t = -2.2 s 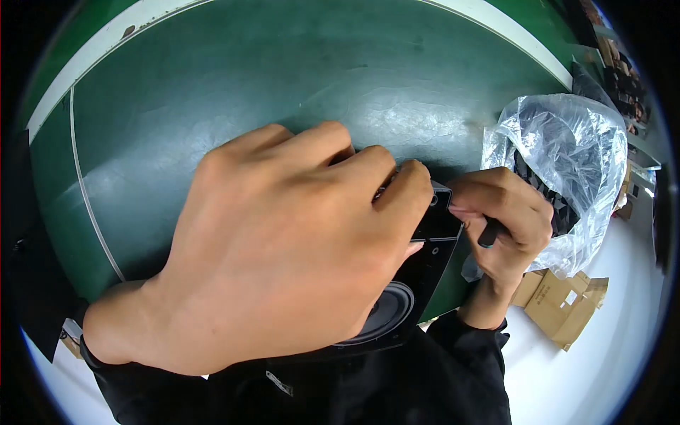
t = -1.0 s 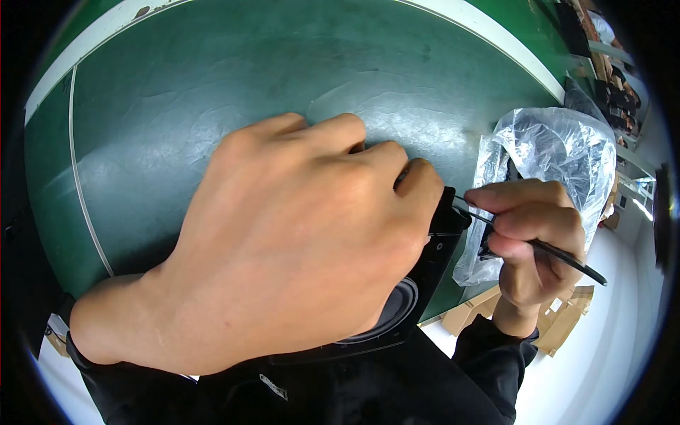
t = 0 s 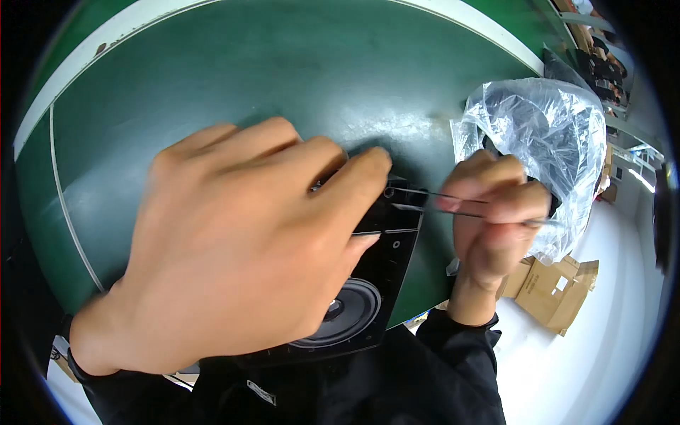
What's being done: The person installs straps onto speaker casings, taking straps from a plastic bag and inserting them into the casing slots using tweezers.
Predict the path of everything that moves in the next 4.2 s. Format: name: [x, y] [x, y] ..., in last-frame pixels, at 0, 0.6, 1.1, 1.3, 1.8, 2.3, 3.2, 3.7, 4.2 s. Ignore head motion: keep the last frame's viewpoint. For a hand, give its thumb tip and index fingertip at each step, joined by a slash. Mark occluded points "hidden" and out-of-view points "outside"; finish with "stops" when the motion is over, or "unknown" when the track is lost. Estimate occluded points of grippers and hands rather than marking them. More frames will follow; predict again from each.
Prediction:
black speaker casing: [356, 266] [306, 252] [278, 236] [282, 234] [297, 211] [264, 197] [308, 201] [151, 2] hidden
black fabric strap: [412, 197] [396, 195] [380, 174] [374, 168] [385, 148] [382, 112] [427, 164] outside hidden
teal tweezers: [483, 212] [435, 223] [428, 191] [423, 190] [442, 181] hidden hidden [492, 153] [456, 154]
left hand: [338, 237]/[369, 175] [369, 248]/[394, 220] [378, 253]/[395, 228] [405, 265]/[411, 237] [419, 250]/[421, 231] [423, 257]/[432, 229] [277, 351]/[293, 352] unknown
right hand: [509, 243]/[480, 215] [428, 223]/[433, 206] [429, 200]/[444, 186] [441, 195]/[447, 188] [458, 186]/[460, 171] [468, 180]/[472, 161] [463, 183]/[507, 103] [449, 204]/[458, 171] [430, 204]/[447, 176]

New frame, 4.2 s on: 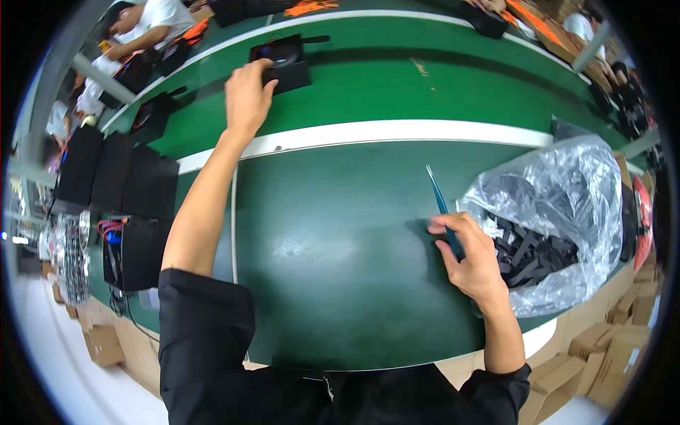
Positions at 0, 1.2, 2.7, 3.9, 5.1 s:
black speaker casing: [282, 64] [189, 99] stops
black fabric strap: [316, 39] [218, 74] stops
teal tweezers: [444, 212] [447, 223] [439, 199] [411, 209] [441, 141]
left hand: [275, 79]/[268, 64] [370, 165]/[359, 169] [369, 165]/[356, 167] [374, 165]/[356, 170] [427, 317]/[406, 322]
right hand: [440, 245]/[434, 220] [442, 251]/[435, 206] [448, 235]/[431, 199] [386, 232]/[387, 212] [462, 128]/[444, 137]

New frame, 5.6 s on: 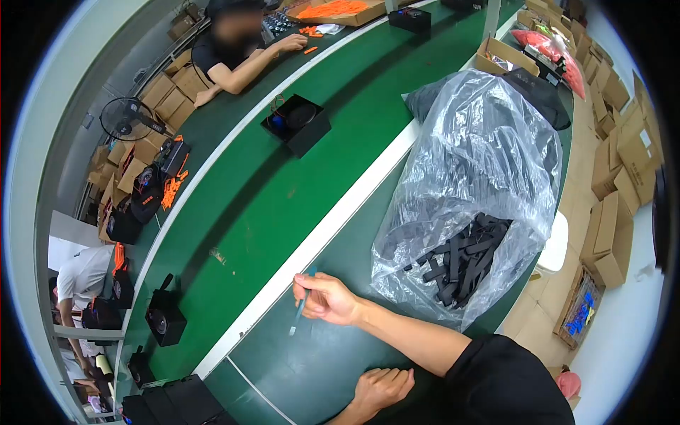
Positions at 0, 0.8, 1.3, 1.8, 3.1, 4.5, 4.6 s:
teal tweezers: [302, 303] hidden hidden [306, 295] [288, 289] [306, 295] [304, 299]
right hand: [299, 275]/[301, 296] [301, 302]/[268, 291] [288, 301]/[275, 300] [305, 267]/[291, 300] [298, 310]/[277, 291] [300, 288]/[291, 298] [302, 288]/[295, 299]

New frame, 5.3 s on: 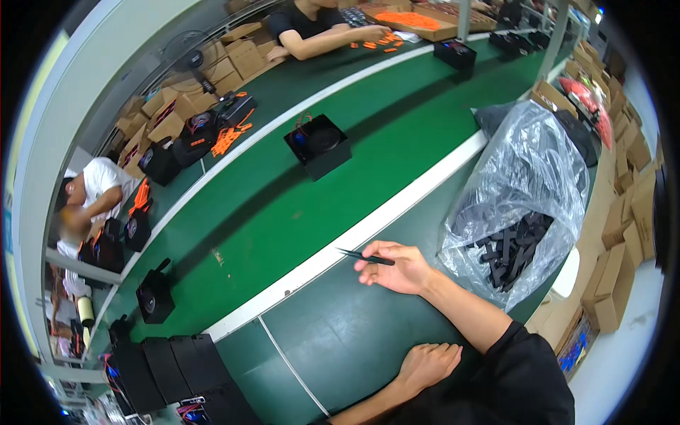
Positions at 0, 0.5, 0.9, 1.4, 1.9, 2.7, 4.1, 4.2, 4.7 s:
teal tweezers: [367, 257] [363, 284] [387, 311] stops
left hand: [458, 349]/[445, 358] [465, 354]/[446, 358] [461, 350]/[447, 356] [456, 355]/[448, 354] [460, 350]/[446, 355] [462, 350]/[446, 359] [475, 332]/[466, 341] [475, 332]/[463, 343] [431, 313]/[413, 328]
right hand: [383, 257]/[360, 248] [371, 294]/[364, 283] [401, 317]/[378, 294] [463, 331]/[463, 335] [476, 379]/[477, 373] [467, 381]/[473, 380] unknown

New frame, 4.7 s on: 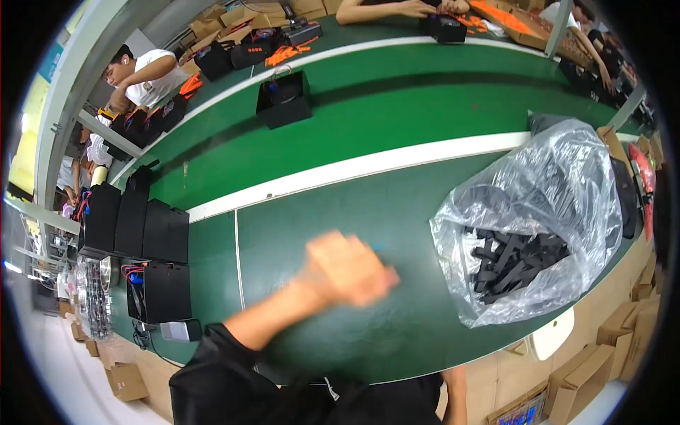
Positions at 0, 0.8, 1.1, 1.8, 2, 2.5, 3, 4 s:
teal tweezers: [353, 254] [353, 254] [353, 254] [358, 251] [378, 271] [573, 346] hidden hidden
black speaker casing: [284, 100] [287, 128] [306, 199] [290, 226] [296, 229] [354, 251] stops
left hand: [389, 269]/[361, 275] [278, 149]/[278, 126] [280, 225]/[278, 204] [270, 257]/[261, 239] [274, 263]/[267, 250] [319, 331]/[294, 280] [320, 407]/[327, 325] [598, 356]/[607, 330]

